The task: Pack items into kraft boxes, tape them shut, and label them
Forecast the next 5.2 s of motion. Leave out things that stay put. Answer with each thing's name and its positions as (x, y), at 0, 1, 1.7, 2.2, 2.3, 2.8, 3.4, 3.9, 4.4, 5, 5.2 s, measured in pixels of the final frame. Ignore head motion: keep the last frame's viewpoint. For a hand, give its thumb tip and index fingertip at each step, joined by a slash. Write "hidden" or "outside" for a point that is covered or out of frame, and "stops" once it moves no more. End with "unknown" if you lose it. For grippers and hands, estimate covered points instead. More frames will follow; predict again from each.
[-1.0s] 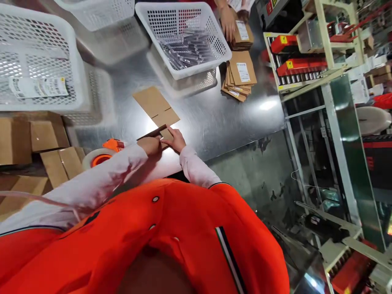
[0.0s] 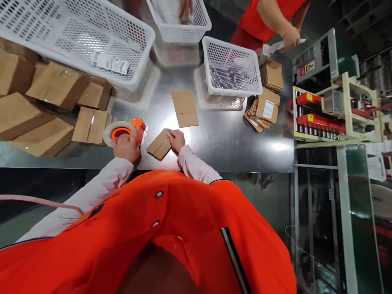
small kraft box: (160, 145) (162, 144) (164, 144) (159, 147) (161, 147) (160, 147) (162, 146) (153, 157) (159, 149) (150, 157) (147, 161)
orange tape dispenser: (124, 134) (129, 138) (138, 136) (135, 145) (136, 156) (149, 159) (149, 163) (126, 196) (135, 171) (128, 179) (128, 183)
left hand: (139, 144)/(134, 130) (171, 149)/(151, 137) (168, 154)/(155, 139) (146, 155)/(135, 137) (142, 160)/(134, 148) (153, 167)/(146, 153) (151, 172)/(146, 158) (131, 201)/(127, 186) (137, 182)/(135, 165) (134, 186)/(132, 170) (128, 194)/(125, 179)
right hand: (167, 134)/(165, 130) (170, 134)/(168, 134) (171, 135)/(170, 136) (169, 135)/(168, 136) (169, 135)/(168, 135) (164, 137)/(163, 134) (159, 147)/(163, 133) (148, 158)/(153, 142) (162, 144)/(162, 142) (164, 157)/(150, 144) (161, 159)/(146, 148)

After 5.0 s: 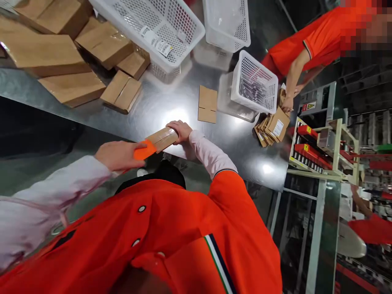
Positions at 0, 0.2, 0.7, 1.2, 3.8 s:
small kraft box: (163, 139) (159, 142) (160, 140) hidden (149, 85)
small kraft box: (208, 105) (208, 105) (208, 105) (208, 105) (185, 134)
orange tape dispenser: (141, 152) (136, 157) (129, 160) (166, 138) (145, 111)
left hand: (145, 161)/(145, 146) (135, 168)/(133, 153) (131, 167)/(133, 153) (170, 146)/(168, 136) (187, 120)/(191, 120)
right hand: (175, 143)/(165, 127) (172, 144)/(161, 130) (169, 147)/(159, 129) (171, 145)/(163, 128) (182, 147)/(184, 148)

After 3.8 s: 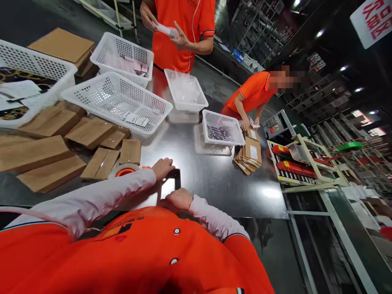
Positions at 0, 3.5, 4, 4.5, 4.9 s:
small kraft box: (170, 185) (177, 179) (177, 180) (178, 180) (178, 183)
left hand: (169, 172)/(173, 170) (183, 188)/(179, 184) (174, 192)/(170, 182) (181, 178)/(177, 169) (180, 191)/(177, 174)
right hand: (167, 200)/(169, 201) (184, 182)/(180, 182) (179, 185)/(179, 183) (181, 179)/(186, 176) (185, 177)/(186, 175)

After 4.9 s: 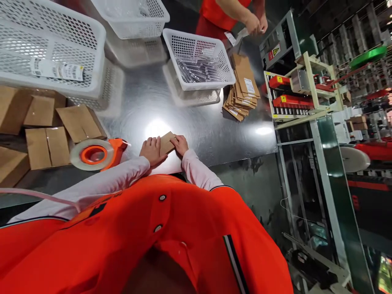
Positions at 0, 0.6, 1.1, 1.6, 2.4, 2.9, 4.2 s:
small kraft box: (164, 145) (147, 152) (144, 153) (142, 155) (128, 183) (134, 167) (152, 157)
orange tape dispenser: (98, 154) (99, 157) (131, 165) (129, 179) (126, 207) (127, 180) (142, 168)
left hand: (168, 153)/(159, 136) (113, 163)/(109, 151) (139, 168)/(130, 157) (132, 191)/(125, 175) (131, 216)/(121, 205) (134, 189)/(126, 173) (149, 175)/(143, 163)
right hand: (170, 138)/(171, 135) (153, 137)/(153, 139) (149, 139)/(150, 139) (136, 159)/(140, 141) (126, 181)/(126, 161) (144, 150)/(143, 142) (161, 168)/(142, 147)

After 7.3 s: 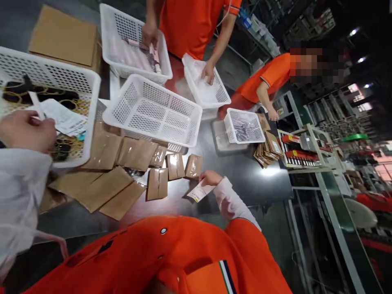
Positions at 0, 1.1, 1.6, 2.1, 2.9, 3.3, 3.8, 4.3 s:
white printed label slip: (200, 191) (205, 183) (198, 189) stops
black and white pen: hidden (223, 187) (212, 184) (206, 183) stops
right hand: (204, 184)/(199, 182) (219, 182)/(215, 182) (204, 175)/(202, 182) (197, 178)/(201, 185) stops

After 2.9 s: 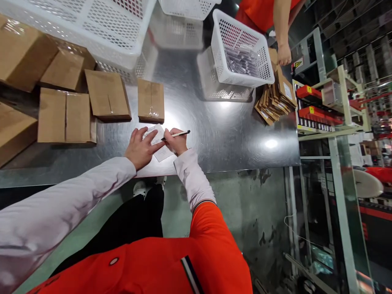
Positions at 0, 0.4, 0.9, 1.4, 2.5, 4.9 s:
right hand: (162, 128)/(168, 140) (164, 128)/(169, 139) (165, 129)/(170, 140) (167, 127)/(172, 138) (170, 127)/(176, 137) unknown

